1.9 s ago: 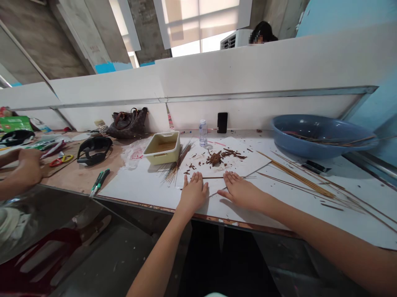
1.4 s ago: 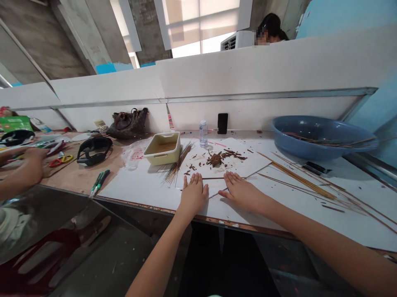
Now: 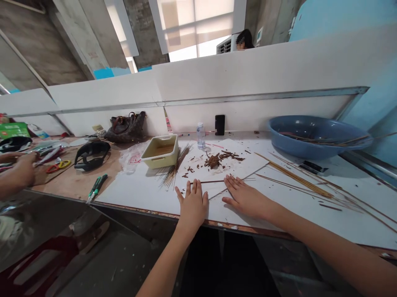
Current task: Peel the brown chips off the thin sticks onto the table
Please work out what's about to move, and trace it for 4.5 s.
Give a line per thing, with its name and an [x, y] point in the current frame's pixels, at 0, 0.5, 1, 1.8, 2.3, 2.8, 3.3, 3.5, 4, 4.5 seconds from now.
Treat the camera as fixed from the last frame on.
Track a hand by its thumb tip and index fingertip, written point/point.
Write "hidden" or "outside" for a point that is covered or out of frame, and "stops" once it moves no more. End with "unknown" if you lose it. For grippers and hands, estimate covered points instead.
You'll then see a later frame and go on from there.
left hand: [204, 191]/[200, 180] [206, 191]/[201, 180] [206, 192]/[201, 180] [208, 191]/[201, 179] [216, 193]/[213, 179] [216, 190]/[211, 179] [211, 191]/[209, 179] [211, 190]/[207, 179] [211, 190]/[206, 179] [203, 199]/[203, 187]
right hand: [221, 198]/[222, 179] [220, 200]/[223, 180] [220, 199]/[221, 179] [219, 199]/[221, 179] [210, 196]/[212, 179] [209, 197]/[214, 179] [211, 198]/[213, 179] [212, 197]/[214, 179] [213, 198]/[215, 179] [217, 208]/[219, 187]

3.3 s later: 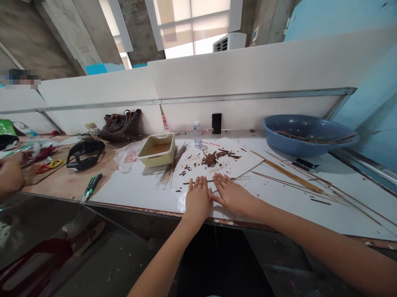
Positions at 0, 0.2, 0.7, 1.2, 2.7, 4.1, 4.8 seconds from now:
left hand: [208, 189]/[206, 178] [208, 188]/[204, 178] [208, 188]/[203, 178] [201, 197]/[200, 185] [213, 191]/[210, 177] [209, 184]/[206, 174] [212, 192]/[210, 180]
right hand: [208, 196]/[210, 177] [209, 195]/[211, 178] [210, 196]/[212, 177] [214, 206]/[216, 185] [205, 193]/[208, 177] [207, 190]/[210, 174] [210, 200]/[211, 182]

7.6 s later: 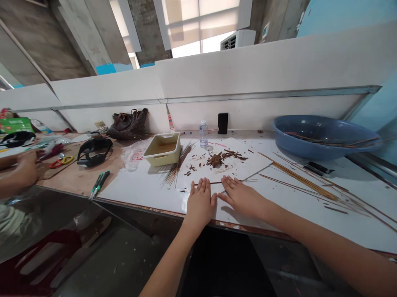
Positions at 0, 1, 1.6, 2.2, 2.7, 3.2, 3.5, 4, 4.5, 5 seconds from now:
left hand: [214, 192]/[208, 179] [211, 184]/[208, 174] [211, 188]/[206, 177] [210, 191]/[205, 179] [209, 192]/[203, 180] [207, 190]/[201, 178] [206, 182]/[200, 172] [204, 183]/[198, 173] stops
right hand: [217, 197]/[219, 180] [216, 190]/[221, 174] [219, 195]/[222, 177] [222, 199]/[223, 180] [222, 200]/[224, 180] [222, 198]/[224, 179] [220, 189]/[223, 173] stops

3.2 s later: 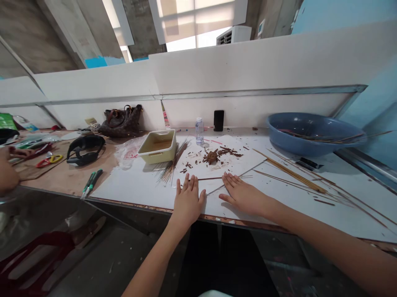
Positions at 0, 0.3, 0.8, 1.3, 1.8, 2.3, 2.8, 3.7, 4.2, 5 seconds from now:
left hand: [203, 187]/[197, 175] [202, 179]/[196, 170] [200, 180]/[194, 170] [198, 181]/[195, 172] [198, 182]/[195, 172] [199, 184]/[196, 174] [194, 195]/[193, 184] [209, 182]/[209, 171] [215, 182]/[213, 172] [210, 182]/[207, 172]
right hand: [218, 194]/[220, 176] [216, 185]/[219, 170] [217, 185]/[218, 170] [219, 185]/[218, 170] [218, 187]/[219, 171] [219, 189]/[219, 172] [219, 192]/[221, 174] [219, 190]/[221, 172] [221, 189]/[221, 173] [213, 188]/[213, 173]

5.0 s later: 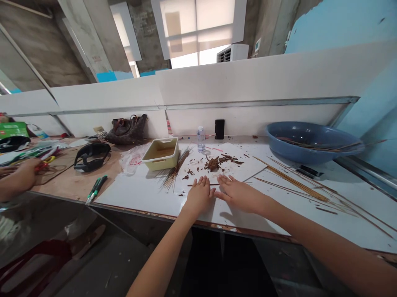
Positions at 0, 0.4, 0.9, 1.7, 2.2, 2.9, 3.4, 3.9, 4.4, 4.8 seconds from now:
left hand: [212, 189]/[209, 179] [210, 196]/[209, 183] [210, 194]/[208, 184] [207, 196]/[206, 183] [206, 192]/[203, 182] [205, 192]/[201, 181] [204, 195]/[200, 183] [204, 197]/[198, 185] [204, 200]/[197, 187] [201, 191]/[197, 182]
right hand: [215, 194]/[215, 179] [212, 198]/[211, 181] [213, 200]/[214, 183] [215, 203]/[216, 184] [215, 199]/[217, 180] [217, 200]/[219, 178] [218, 202]/[221, 180] [219, 202]/[222, 182] [221, 204]/[222, 183] [219, 196]/[220, 178]

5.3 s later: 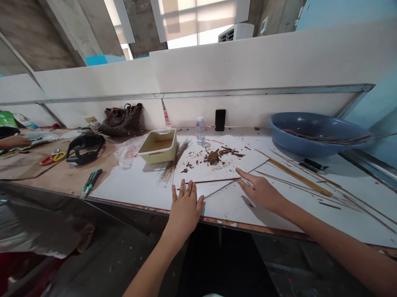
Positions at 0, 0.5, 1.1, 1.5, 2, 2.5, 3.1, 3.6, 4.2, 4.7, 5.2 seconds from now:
thin stick with brown coating: [213, 181] [215, 180] [214, 183] [214, 180] [215, 179] [215, 177] [215, 181] [214, 174] [216, 174] stops
left hand: [200, 196]/[196, 183] [216, 190]/[211, 177] [214, 193]/[209, 179] [213, 188]/[207, 176] [212, 188]/[205, 176] [212, 187]/[205, 175] [211, 193]/[207, 180] [210, 182]/[204, 169] [233, 171]/[229, 169] [234, 170]/[230, 173] [235, 172]/[232, 174]
right hand: [239, 179]/[237, 168] [216, 201]/[219, 179] [218, 202]/[221, 180] [217, 195]/[220, 176] [220, 193]/[223, 175] [220, 193]/[224, 174] [226, 199]/[227, 178] [229, 176]/[226, 166] [243, 167]/[240, 170] [235, 172]/[232, 170] [239, 171]/[235, 174]

